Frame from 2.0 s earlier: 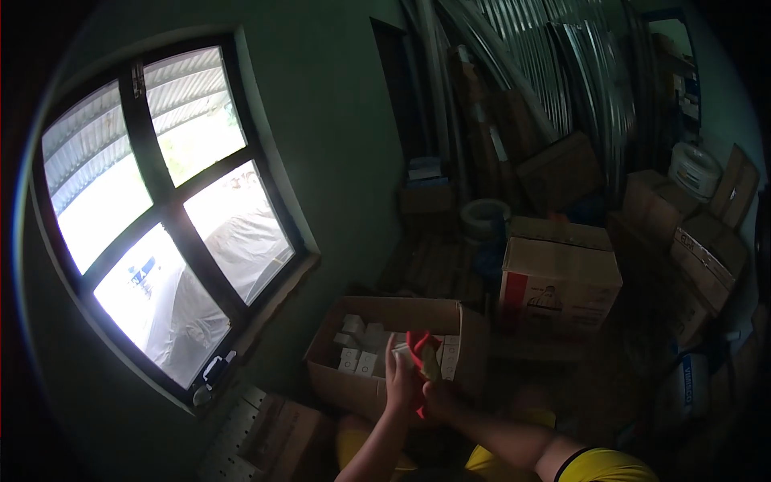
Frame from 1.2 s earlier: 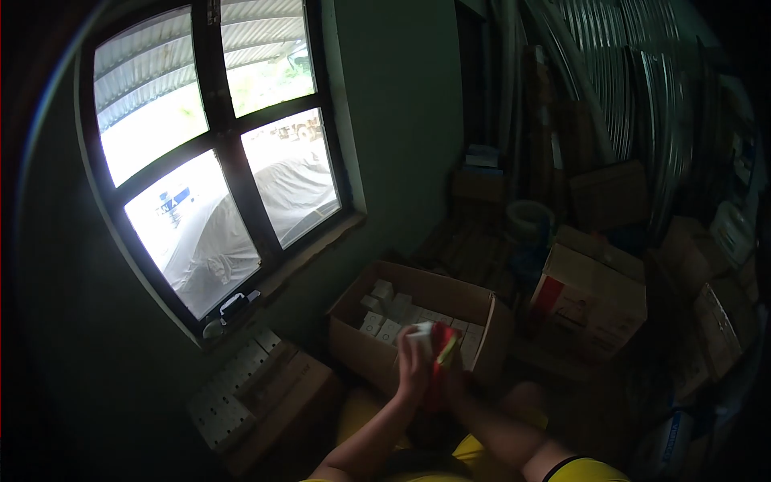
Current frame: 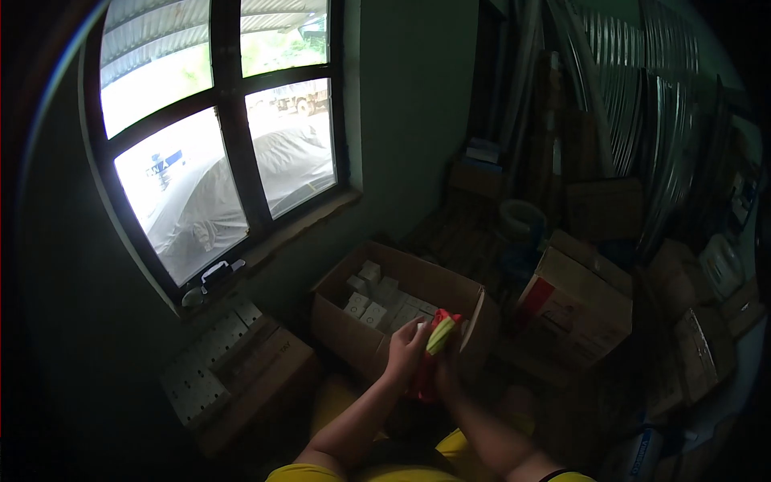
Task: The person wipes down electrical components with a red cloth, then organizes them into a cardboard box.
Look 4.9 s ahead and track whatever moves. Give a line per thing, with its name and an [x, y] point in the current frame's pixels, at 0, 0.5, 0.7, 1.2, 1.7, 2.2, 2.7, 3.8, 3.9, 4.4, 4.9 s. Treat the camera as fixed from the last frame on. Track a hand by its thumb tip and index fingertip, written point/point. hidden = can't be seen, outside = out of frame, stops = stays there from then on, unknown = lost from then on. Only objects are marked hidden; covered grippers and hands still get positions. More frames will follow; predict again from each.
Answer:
red cloth with yellow stripes: [440, 343] [429, 350] [443, 341] [437, 360] [448, 354] [445, 341] [433, 351] [453, 346] [457, 349] [443, 351] [462, 350]
white plastic electrical box: [423, 331] [410, 334] [427, 350] [413, 373] [431, 332] [424, 345] [428, 362] [427, 350] [429, 351] [397, 374] [243, 377]
left hand: [425, 324]/[426, 319] [411, 324]/[416, 328] [435, 344]/[431, 351] [395, 318]/[404, 330] [420, 332]/[416, 318] [430, 347]/[418, 313] [434, 364]/[426, 327] [433, 355]/[431, 324] [433, 373]/[443, 335] [393, 398]/[403, 344] [247, 392]/[241, 357]
right hand: [443, 340]/[452, 322] [434, 352]/[436, 338] [446, 342]/[447, 330] [434, 354]/[433, 335] [462, 332]/[460, 323] [445, 343]/[452, 331] [446, 344]/[442, 328] [458, 328]/[457, 319] [462, 328]/[457, 320] [453, 328]/[463, 318] [483, 321]/[489, 315]

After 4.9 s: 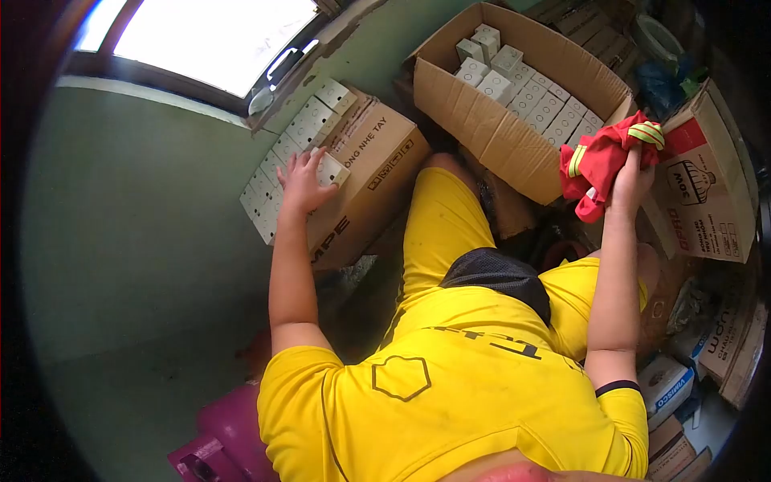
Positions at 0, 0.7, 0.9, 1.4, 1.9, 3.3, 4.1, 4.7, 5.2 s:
red cloth with yellow stripes: [605, 163] [612, 170] [614, 166] [623, 156] [649, 140] [656, 144] [637, 144] [599, 157] [609, 141]
white plastic electrical box: [326, 171] [314, 171] stops
white plastic electrical box: [494, 87] [494, 87] [494, 87] [493, 91] [581, 67] [619, 123] [619, 120] [567, 159] [578, 122]
left hand: [331, 189]/[322, 149] [331, 172]/[317, 136] [440, 116]/[434, 77] [504, 90]/[502, 75] [567, 59]/[584, 67] [616, 138]/[615, 126] [620, 121]/[614, 92] [594, 135]/[579, 116] [570, 112]/[565, 104]
right hand: [639, 137]/[644, 132] [651, 149]/[650, 145] [648, 143]/[647, 133] [652, 138]/[649, 132] [677, 143]/[663, 122] [660, 147]/[658, 125] [632, 149]/[649, 137] [599, 156]/[606, 125] [615, 126]/[627, 117]

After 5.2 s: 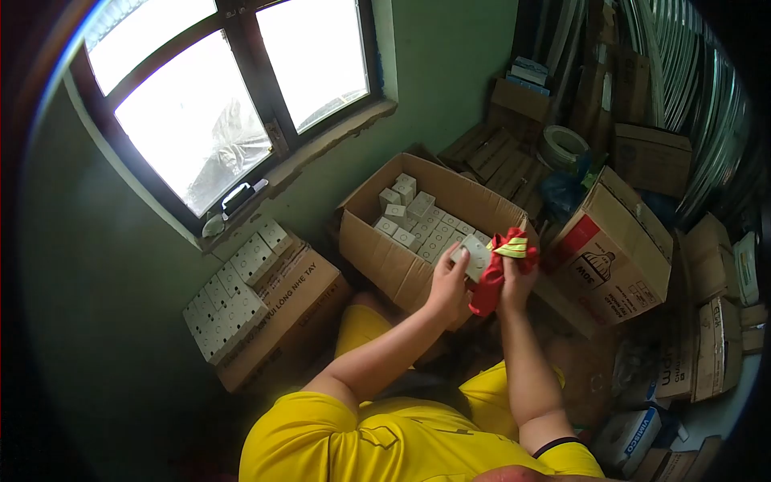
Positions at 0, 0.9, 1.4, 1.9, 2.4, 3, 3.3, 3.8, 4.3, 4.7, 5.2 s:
red cloth with yellow stripes: [500, 265] [485, 278] [473, 288] [476, 288] [461, 271] [449, 298] [446, 297] [443, 292] [470, 289] [476, 291] [519, 287]
white plastic electrical box: [473, 257] [461, 296] [445, 289] [454, 283] [442, 266] [433, 260] [423, 254] [416, 263] [286, 280] [270, 288] [272, 287]
left hand: [464, 251]/[463, 244] [480, 260]/[473, 267] [458, 262]/[454, 242] [448, 250]/[458, 244] [434, 242]/[440, 241] [428, 236]/[420, 229] [438, 273]/[406, 225] [427, 290]/[402, 238] [299, 302]/[276, 259] [279, 304]/[262, 277] [296, 283]/[272, 250]
right hand: [504, 252]/[515, 241] [476, 279]/[491, 241] [467, 279]/[477, 258] [475, 277]/[485, 258] [453, 281]/[471, 250] [448, 290]/[450, 253] [436, 286]/[449, 250] [436, 291]/[444, 265] [472, 277]/[484, 256] [482, 278]/[492, 261] [535, 267]/[545, 256]

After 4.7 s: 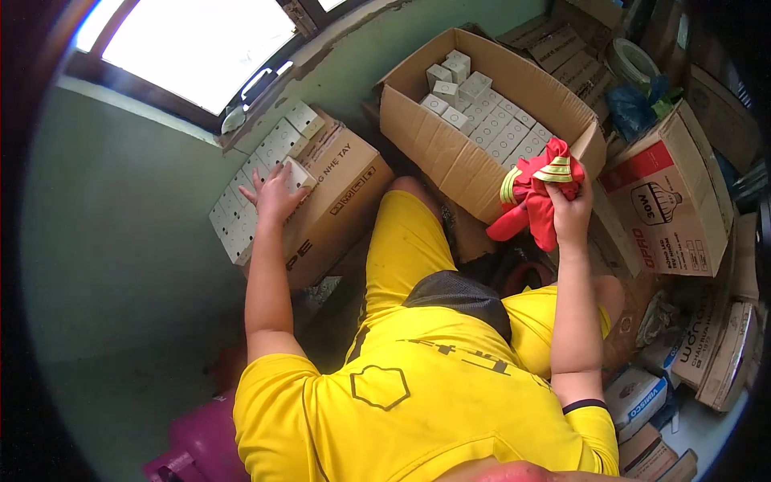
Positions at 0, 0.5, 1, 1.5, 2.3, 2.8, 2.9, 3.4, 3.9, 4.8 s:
red cloth with yellow stripes: [537, 193] [586, 200] [589, 190] [609, 178] [595, 172] [610, 187] [609, 190] [601, 187] [593, 181] [594, 177]
white plastic electrical box: [434, 106] [434, 106] [449, 107] [525, 97] [580, 136] [575, 171] [573, 171] [559, 175] [544, 156] [560, 205]
left hand: [307, 193]/[288, 165] [326, 168]/[296, 134] [468, 129]/[468, 111] [509, 90]/[520, 95] [573, 176]/[587, 151] [570, 198]/[572, 193] [565, 197]/[565, 192] [569, 196]/[592, 161] [567, 157]/[561, 140] [586, 184]/[581, 176]
right hand: [546, 179]/[560, 162] [608, 183]/[620, 172] [617, 168]/[623, 158] [651, 181]/[630, 154] [590, 167]/[601, 148] [622, 174]/[611, 159] [617, 175]/[609, 160] [603, 179]/[599, 156] [605, 168]/[586, 151] [610, 170]/[605, 160]

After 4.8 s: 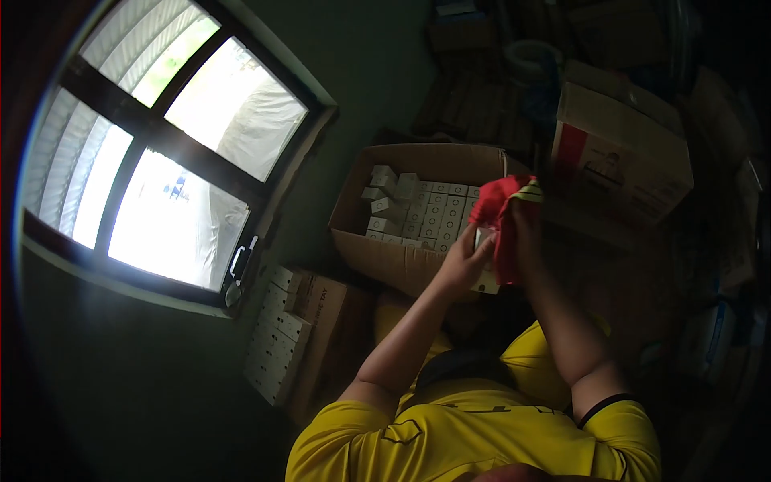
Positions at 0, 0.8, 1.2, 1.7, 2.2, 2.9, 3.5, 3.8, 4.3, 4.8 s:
red cloth with yellow stripes: [506, 217] [501, 229] [501, 219] [506, 223] [507, 215] [495, 212] [495, 236] [491, 237] [497, 237] [499, 237]
white plastic electrical box: [485, 261] [471, 254] [474, 228] [486, 257] [468, 230] [485, 258] [340, 275] [308, 302] [299, 310] [298, 308]
left hand: [491, 233]/[490, 226] [484, 243]/[474, 229] [472, 220]/[474, 205] [486, 230]/[479, 227] [456, 224]/[454, 223] [492, 248]/[470, 219] [332, 268]/[321, 257] [305, 293]/[285, 290] [317, 316]/[292, 297] [315, 315]/[289, 298]
right hand: [512, 202]/[511, 192] [489, 216]/[491, 198] [496, 221]/[503, 189] [497, 221]/[501, 197] [506, 226]/[505, 201] [489, 226]/[501, 191] [501, 201]/[498, 200] [494, 201]/[493, 198] [503, 202]/[497, 202] [506, 201]/[498, 202]

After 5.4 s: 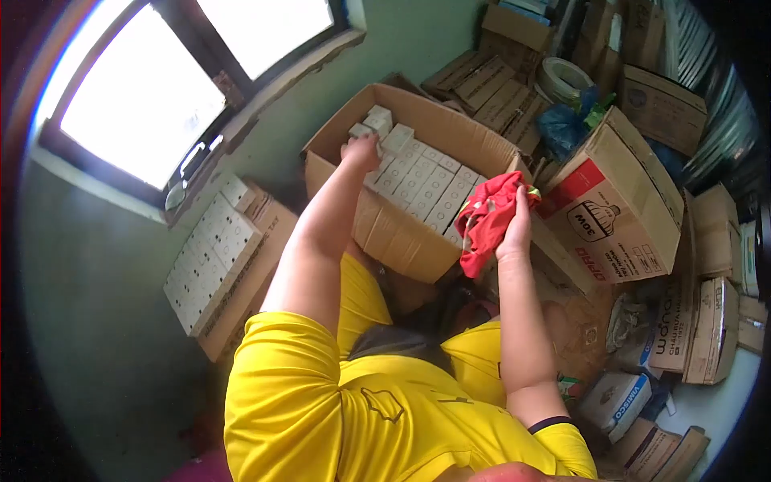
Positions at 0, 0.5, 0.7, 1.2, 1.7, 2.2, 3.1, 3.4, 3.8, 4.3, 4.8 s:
red cloth with yellow stripes: [490, 217] [490, 188] [474, 185] [471, 179] [476, 196] [474, 204] [471, 208] [452, 206] [451, 211] [465, 212] [475, 201]
white plastic electrical box: [367, 154] [404, 130] [433, 136] [438, 187] [442, 171] [443, 186] [449, 211] [427, 196] [421, 225] [438, 192] [449, 210]
left hand: [379, 159]/[375, 140] [392, 140]/[386, 130] [418, 155]/[414, 139] [433, 170]/[441, 177] [442, 174]/[469, 184] [449, 194]/[445, 177] [450, 230]/[443, 188] [437, 201]/[424, 171] [440, 212]/[440, 190] [398, 190]/[411, 190] [449, 209]/[450, 191]
right hand: [525, 186]/[508, 183] [533, 178]/[509, 160] [502, 180]/[475, 166] [453, 190]/[470, 161] [476, 191]/[481, 168] [483, 186]/[474, 163] [483, 185]/[497, 160] [469, 193]/[486, 168] [442, 208]/[453, 167] [486, 188]/[478, 179] [492, 190]/[482, 176]

